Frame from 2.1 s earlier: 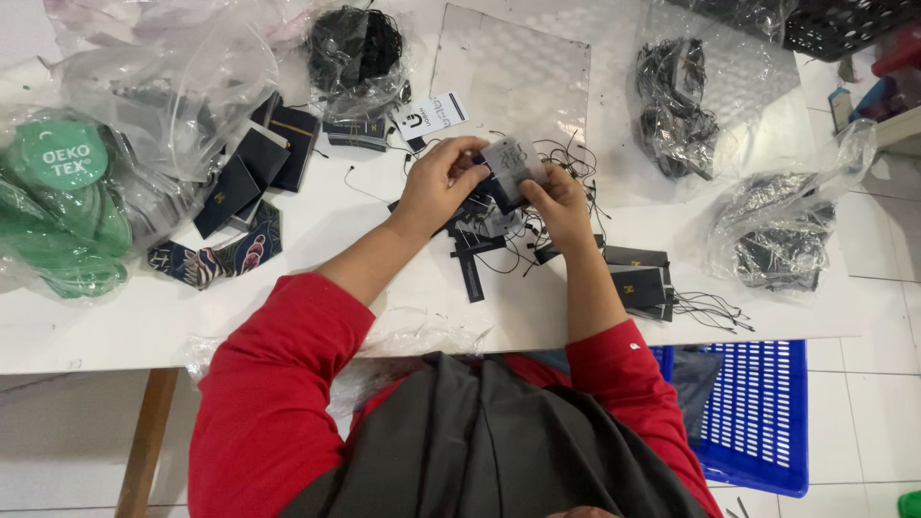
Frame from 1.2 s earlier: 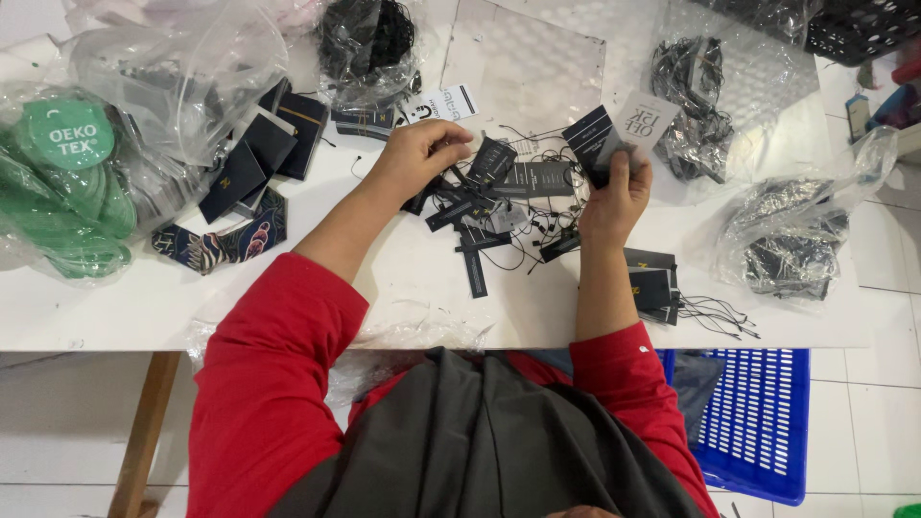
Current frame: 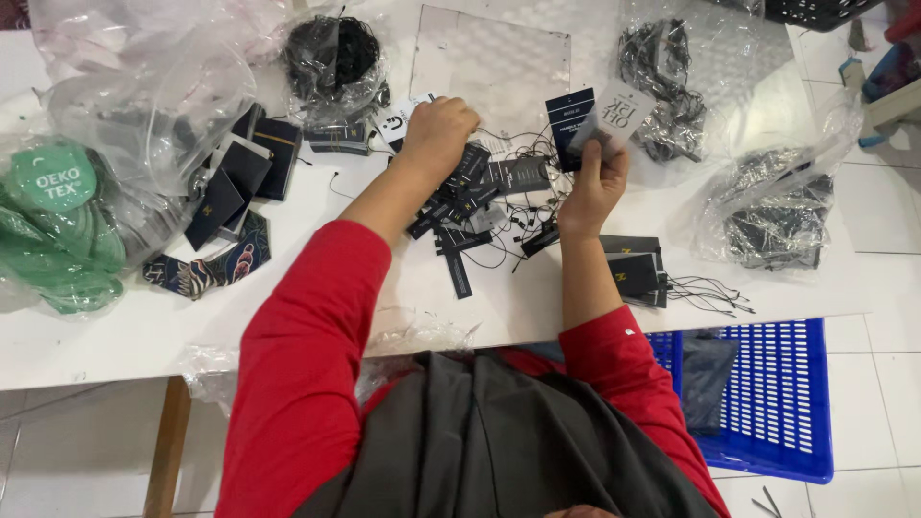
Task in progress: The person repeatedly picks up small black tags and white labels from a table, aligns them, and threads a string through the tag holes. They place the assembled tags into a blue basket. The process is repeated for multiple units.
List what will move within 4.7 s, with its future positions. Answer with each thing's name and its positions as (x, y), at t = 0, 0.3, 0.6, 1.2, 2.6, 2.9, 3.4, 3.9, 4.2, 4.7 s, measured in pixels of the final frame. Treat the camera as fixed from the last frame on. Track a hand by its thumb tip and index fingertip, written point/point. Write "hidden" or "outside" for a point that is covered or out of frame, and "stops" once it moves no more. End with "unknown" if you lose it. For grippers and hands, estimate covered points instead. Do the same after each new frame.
navy hang tag with grey QR label: (594, 127) (583, 125) (568, 128) (565, 148) (563, 151) (544, 145) (513, 170) (520, 128) (524, 140) (526, 144)
thin black tag string: hidden hidden (463, 114) (503, 137) hidden hidden (507, 135) hidden hidden hidden
left hand: (469, 128)/(474, 129) (476, 118)/(477, 114) (443, 108)/(449, 99) (497, 163)/(496, 146) (487, 163)/(485, 155) (464, 130)/(474, 118) (498, 155)/(503, 143) (468, 118)/(475, 105) (479, 135)/(487, 125) (478, 128)/(486, 106)
right hand: (594, 146)/(599, 134) (586, 143)/(590, 135) (574, 146)/(577, 137) (577, 155)/(581, 148) (566, 158)/(567, 143) (554, 153)/(556, 143) (518, 167)/(521, 155) (550, 152)/(565, 126) (569, 146)/(547, 133) (546, 151)/(540, 149)

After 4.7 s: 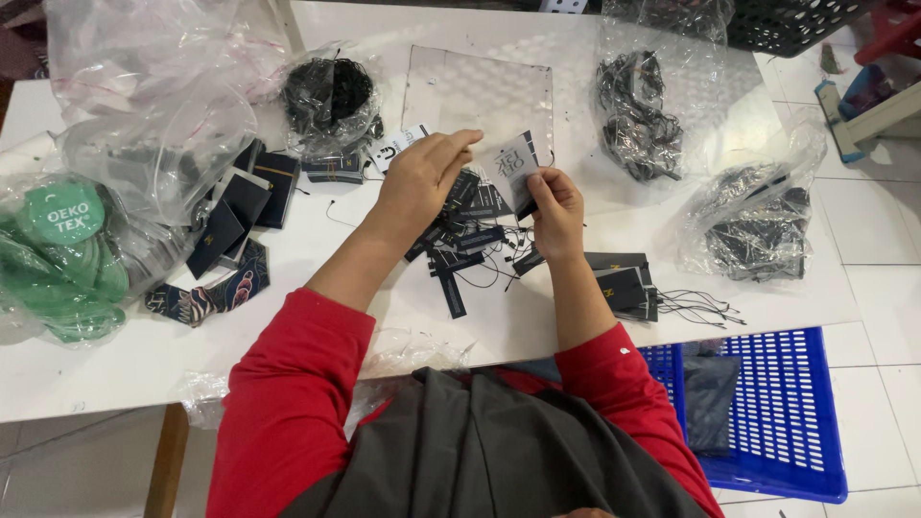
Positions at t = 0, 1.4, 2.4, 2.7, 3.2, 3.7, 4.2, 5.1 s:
navy hang tag with grey QR label: (517, 173) (499, 183) (490, 205) (489, 204) (496, 199) (489, 204) (508, 200) (499, 217)
thin black tag string: hidden hidden (490, 162) (491, 159) (493, 157) (493, 157) (492, 159) (507, 170)
left hand: (470, 158)/(477, 138) (463, 166)/(459, 165) (468, 187)/(464, 185) (469, 178)/(475, 165) (481, 179)/(484, 172) (479, 177)/(484, 161) (475, 174)/(479, 166) (494, 188)/(492, 170)
right hand: (536, 179)/(530, 176) (518, 198)/(518, 167) (504, 198)/(500, 187) (506, 198)/(498, 184) (509, 193)/(506, 176) (500, 205)/(495, 185) (522, 192)/(519, 168) (504, 198)/(513, 168)

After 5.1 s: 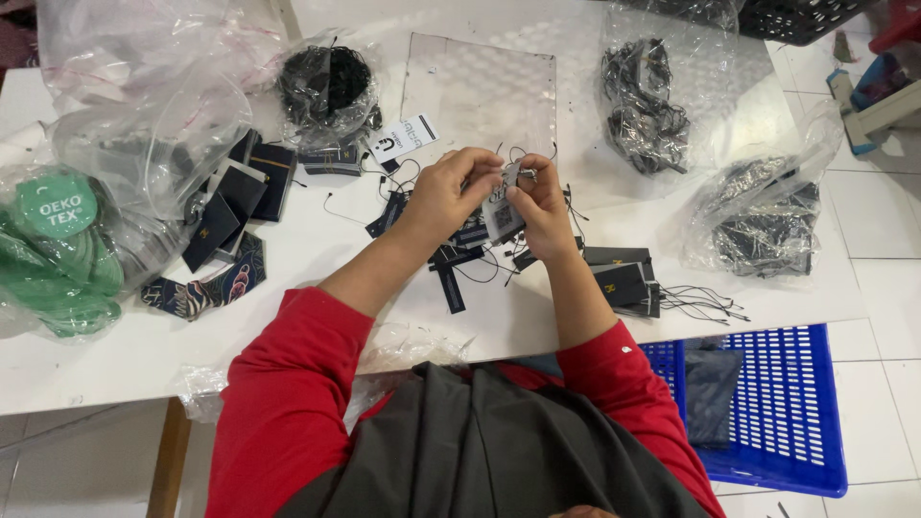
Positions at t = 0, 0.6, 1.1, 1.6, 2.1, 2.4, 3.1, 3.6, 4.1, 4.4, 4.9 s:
navy hang tag with grey QR label: (502, 209) (482, 190) (502, 201) (508, 222) (589, 262) (585, 261) (602, 277) (638, 292) stops
thin black tag string: (511, 161) (528, 166) (541, 171) (625, 224) (722, 286) (709, 283) hidden hidden hidden hidden hidden
black hang tag with white text and gold logo: hidden hidden hidden hidden (511, 181) (511, 181) (511, 181) (488, 203) (519, 184) stops
small black tag with white text: hidden hidden hidden (458, 172) (458, 172) (458, 172) (458, 172) (443, 186) stops
left hand: (497, 180)/(495, 161) (510, 197)/(514, 178) (510, 191)/(512, 161) (527, 210)/(537, 192) (616, 251)/(625, 242) (626, 255)/(632, 245) (440, 207)/(444, 189) (422, 184)/(425, 174) (428, 177)/(437, 163) (432, 169)/(434, 150) (472, 202)/(470, 183)
right hand: (508, 189)/(518, 159) (521, 186)/(523, 177) (560, 178)/(557, 174) (691, 235)/(695, 234) (794, 310)/(799, 307) (740, 316)/(763, 317) (632, 275)/(640, 274) (487, 215)/(488, 179) (536, 178)/(545, 156) (531, 179)/(541, 153) (546, 178)/(546, 170)

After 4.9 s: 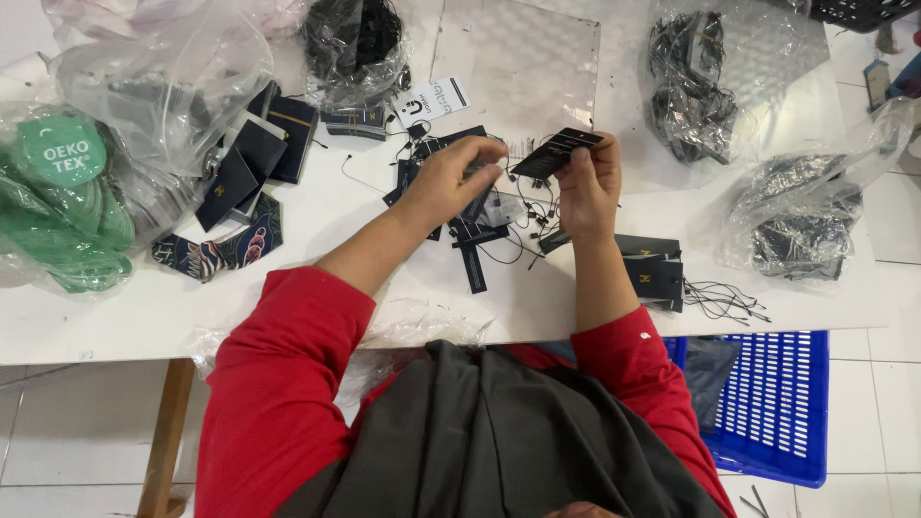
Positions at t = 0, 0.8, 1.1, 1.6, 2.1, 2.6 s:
black hang tag with white text and gold logo: (555, 152) (641, 165) (634, 166) (629, 168) (649, 167) (605, 167)
thin black tag string: hidden hidden hidden (566, 143) (578, 140) (555, 115)
left hand: (500, 171)/(500, 150) (498, 184)/(508, 177) (505, 179)/(516, 177) (532, 167)/(532, 159) (561, 177)/(569, 176) (557, 100)/(569, 82)
right hand: (581, 151)/(583, 143) (663, 148)/(649, 136) (651, 145)/(637, 133) (635, 144)/(623, 137) (674, 145)/(666, 136) (647, 129)/(659, 119)

